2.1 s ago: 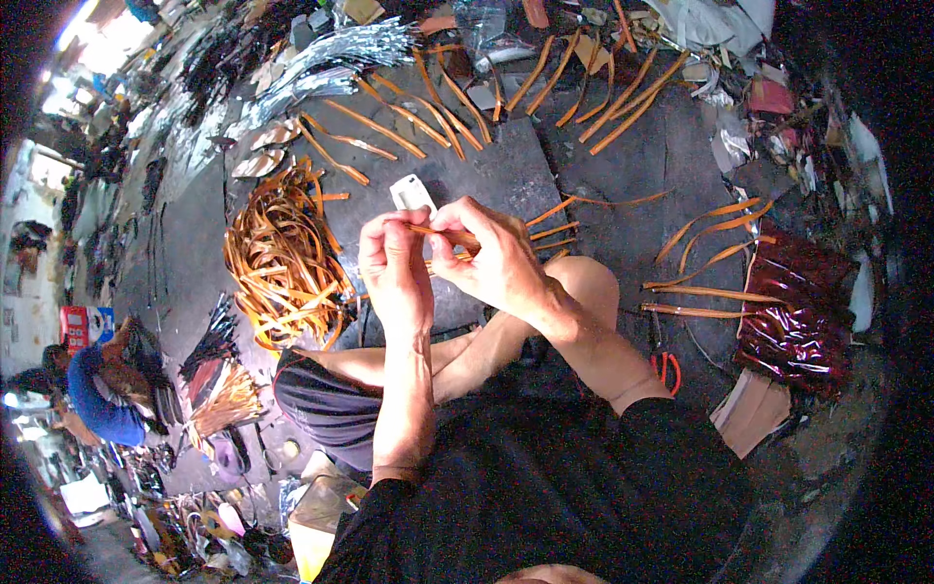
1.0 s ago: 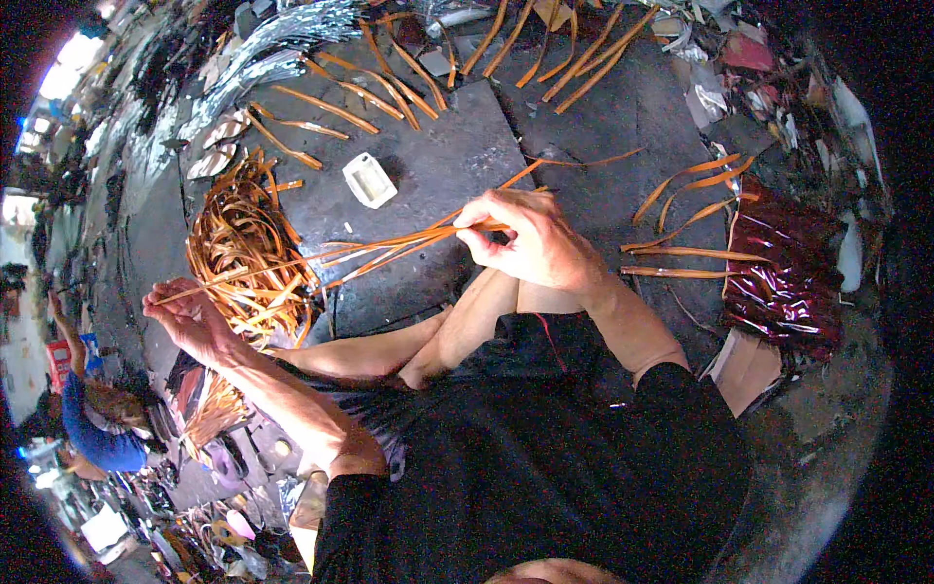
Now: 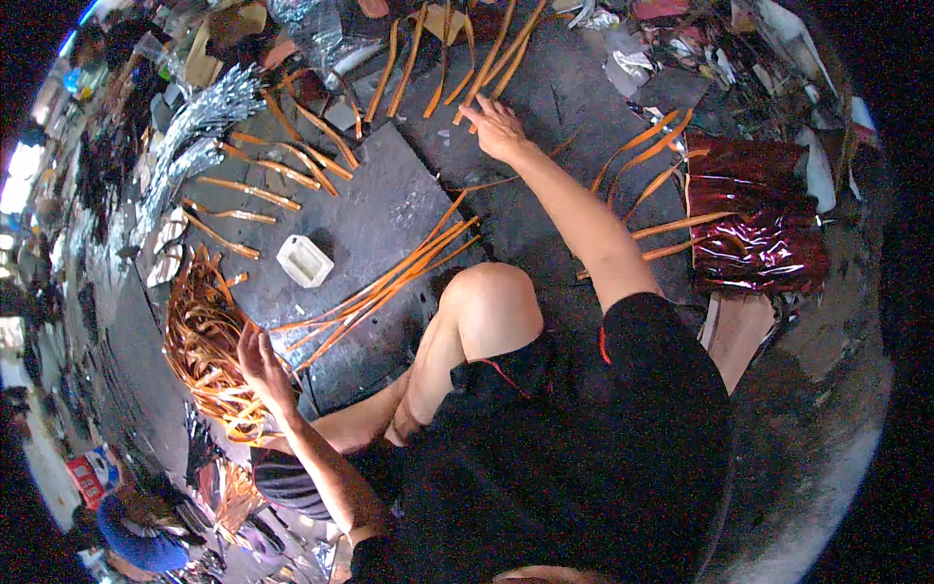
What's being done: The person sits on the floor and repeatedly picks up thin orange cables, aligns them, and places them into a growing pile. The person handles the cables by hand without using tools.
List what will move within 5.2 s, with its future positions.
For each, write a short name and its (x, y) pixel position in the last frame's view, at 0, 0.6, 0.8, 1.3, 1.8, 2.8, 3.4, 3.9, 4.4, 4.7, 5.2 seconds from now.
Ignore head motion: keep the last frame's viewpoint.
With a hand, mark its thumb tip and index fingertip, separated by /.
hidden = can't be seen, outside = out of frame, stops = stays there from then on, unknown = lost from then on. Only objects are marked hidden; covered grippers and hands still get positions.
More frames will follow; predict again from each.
thin orange strip: (486, 80) (461, 207) (412, 268) (347, 315) (318, 327) (286, 335) (370, 291) hidden hidden hidden hidden
thin orange strip: (492, 53) (492, 53) (492, 53) (492, 53) (492, 53) (492, 53) (492, 53) (498, 53) (469, 130) (364, 319) (305, 377)
left hand: (261, 337)/(250, 325) (387, 253)/(388, 238) (365, 266)/(369, 268) (311, 320)/(307, 296) (209, 357)/(216, 338) (149, 418)/(149, 399) (224, 369)/(210, 367) (259, 363)/(247, 352) (352, 306)/(349, 287) (361, 293)/(368, 287) (297, 350)/(297, 334)
right hand: (471, 130)/(468, 107) (436, 218)/(425, 211) (400, 284)/(388, 253) (337, 317)/(334, 303) (351, 311)/(346, 300) (419, 277)/(416, 265) (478, 229)/(468, 217) (493, 83)/(490, 73) (462, 153)/(454, 145) (383, 295)/(371, 273) (318, 348)/(311, 334)

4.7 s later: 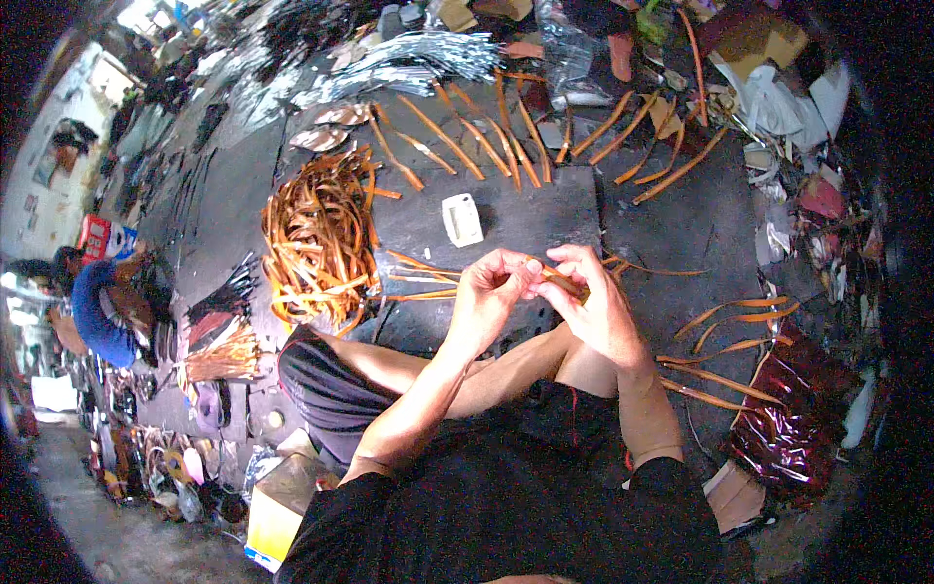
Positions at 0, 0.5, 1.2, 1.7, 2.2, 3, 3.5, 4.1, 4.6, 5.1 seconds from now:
thin orange strip: (566, 280) (500, 286) (473, 269) (431, 257) (447, 257) (498, 284) hidden hidden hidden hidden
thin orange strip: (683, 169) (683, 169) (683, 169) (683, 169) (683, 169) (671, 179) (674, 193) (563, 274) (539, 279) (493, 264)
left hand: (534, 268)/(537, 269) (464, 272)/(471, 260) (342, 238)/(353, 228) (277, 228)/(281, 218) (267, 223)/(270, 212) (379, 251)/(374, 239) (407, 269)/(408, 261) (512, 247)/(510, 248) (482, 259)/(490, 242) (328, 198)/(350, 187)
right hand: (550, 281)/(552, 260) (486, 281)/(495, 267) (497, 280)/(502, 268) (540, 289)/(542, 279) (578, 295)/(583, 283) (638, 209)/(634, 192) (647, 206)/(650, 203) (533, 279)/(540, 256) (506, 271)/(510, 263) (470, 263)/(474, 244)

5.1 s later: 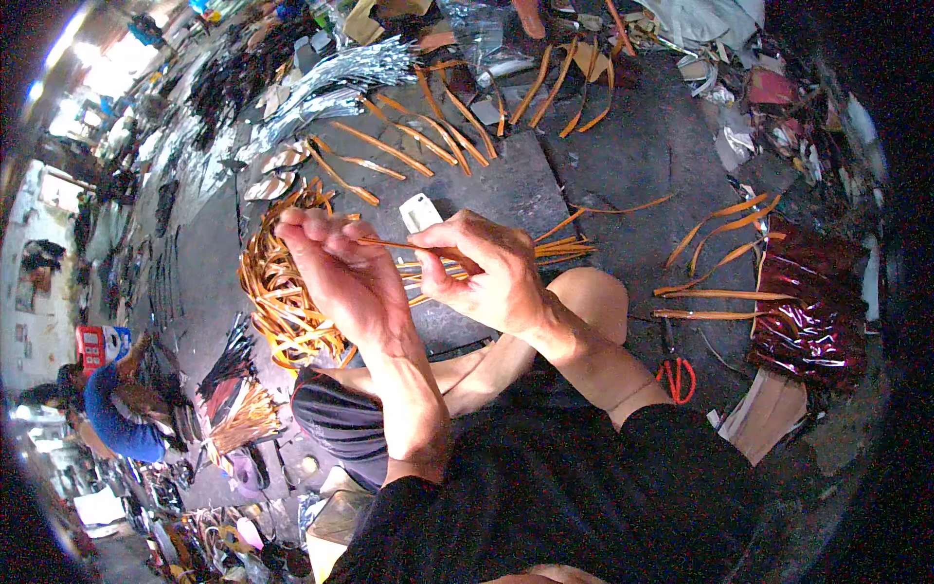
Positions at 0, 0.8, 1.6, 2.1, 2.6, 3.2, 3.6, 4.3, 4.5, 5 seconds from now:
thin orange strip: (430, 250) (371, 280) (387, 283) (479, 247) (482, 249) (481, 255) (483, 259) (513, 250) (530, 238) (535, 256)
left hand: (273, 240)/(288, 223) (177, 271)/(182, 278) (193, 273)/(196, 282) (380, 258)/(380, 253) (455, 262)/(456, 255) (461, 265)/(458, 258) (463, 270)/(459, 261) (425, 268)/(424, 266) (441, 257)/(441, 254) (520, 272)/(514, 262)
right hand: (423, 257)/(419, 238) (478, 292)/(474, 280) (525, 291)/(529, 278) (570, 213)/(569, 203) (519, 226)/(521, 222) (500, 252)/(493, 229) (498, 265)/(492, 247) (588, 237)/(590, 235) (601, 229)/(604, 228) (561, 262)/(562, 251)

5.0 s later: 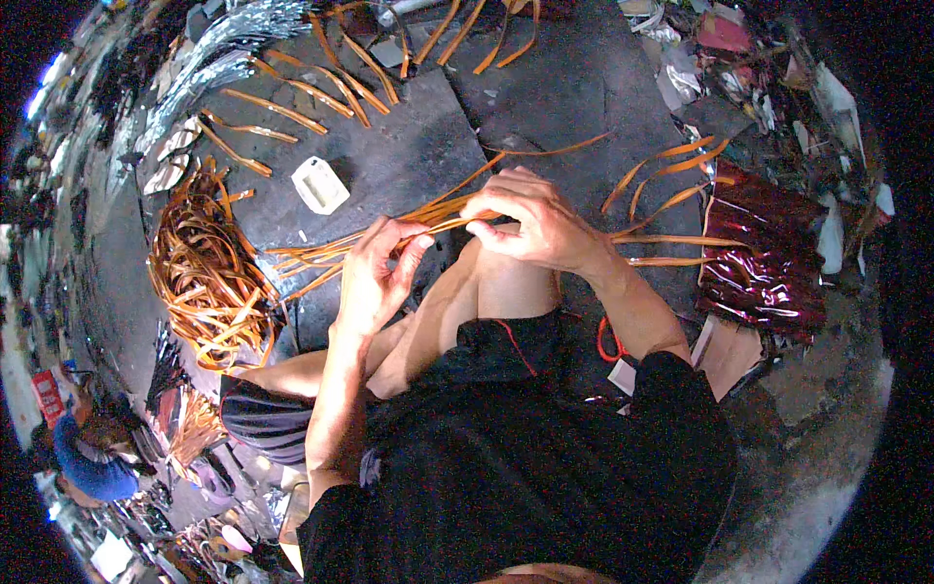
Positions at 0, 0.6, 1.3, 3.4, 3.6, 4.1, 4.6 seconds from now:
thin orange strip: (445, 225) (449, 237) (445, 241) (409, 226) hidden hidden hidden
thin orange strip: (533, 38) (533, 38) (533, 38) (541, 40) (533, 30) (543, 85) (442, 259)
left hand: (429, 243)/(421, 231) (420, 254)/(417, 249) (424, 257)/(420, 252) (307, 296)/(305, 275) (311, 299)/(310, 283) (412, 213)/(415, 190) (378, 193)/(386, 190)
right hand: (478, 228)/(478, 216) (480, 251)/(474, 225) (468, 247)/(467, 234) (520, 77)/(515, 65) (522, 62)/(515, 55) (542, 93)/(530, 87) (408, 221)/(411, 188)

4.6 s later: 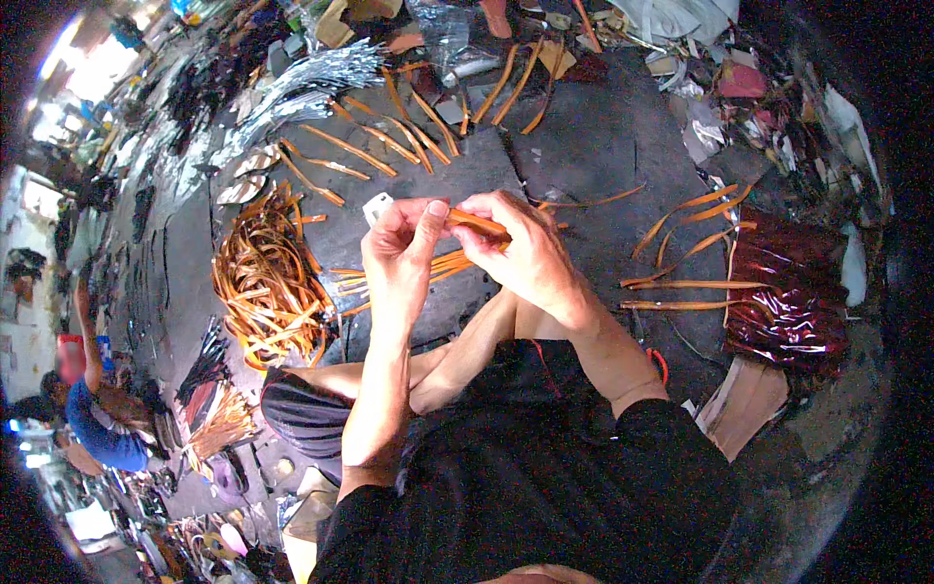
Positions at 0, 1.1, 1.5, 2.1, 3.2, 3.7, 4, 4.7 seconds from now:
thin orange strip: (482, 226) (387, 264) (341, 270) (346, 273) (474, 266) (473, 245) (461, 257) hidden
thin orange strip: (549, 93) (549, 93) (549, 93) (549, 93) (549, 93) (549, 93) (546, 103) (535, 151)
left hand: (440, 208)/(446, 208) (234, 245)/(241, 230) (192, 260)/(201, 249) (189, 255)/(199, 254) (465, 272)/(464, 264) (351, 290)/(341, 273) (371, 291)/(365, 277) (482, 226)/(487, 209)
right hand: (460, 232)/(465, 206) (401, 277)/(399, 265) (425, 290)/(421, 279) (474, 294)/(468, 282) (490, 261)/(497, 256) (571, 185)/(573, 177) (532, 137)/(529, 126) (545, 167)/(535, 157)

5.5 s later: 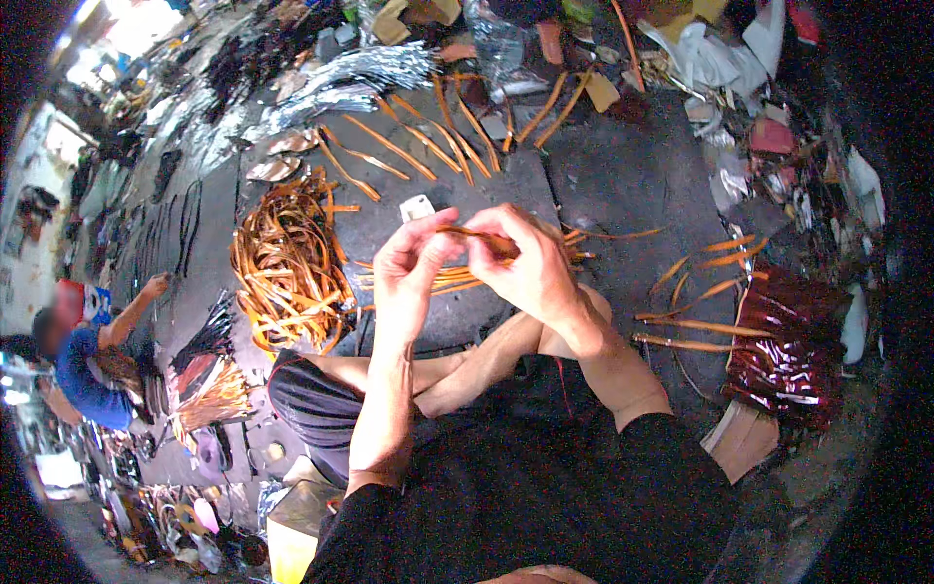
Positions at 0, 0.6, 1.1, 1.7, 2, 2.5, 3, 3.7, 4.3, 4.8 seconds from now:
thin orange strip: (489, 239) (454, 250) (426, 266) (409, 272) (442, 249) (474, 272) hidden hidden hidden hidden
thin orange strip: (566, 111) (566, 111) (566, 111) (566, 111) (566, 111) (566, 111) (571, 102) (537, 230) (451, 224) (371, 263)
left hand: (448, 234)/(449, 217) (339, 234)/(349, 226) (253, 251)/(264, 242) (222, 265)/(232, 257) (260, 254)/(267, 248) (341, 261)/(341, 252) (346, 282)/(346, 274) (498, 221)/(501, 226) (432, 216)/(441, 217) (318, 226)/(333, 218)
right hand: (474, 243)/(477, 227) (468, 262)/(470, 249) (502, 280)/(506, 276) (544, 286)/(546, 275) (568, 256)/(563, 246) (553, 169)/(559, 156) (556, 134)/(556, 129) (514, 244)/(519, 221) (455, 233)/(455, 218) (459, 247)/(453, 234)

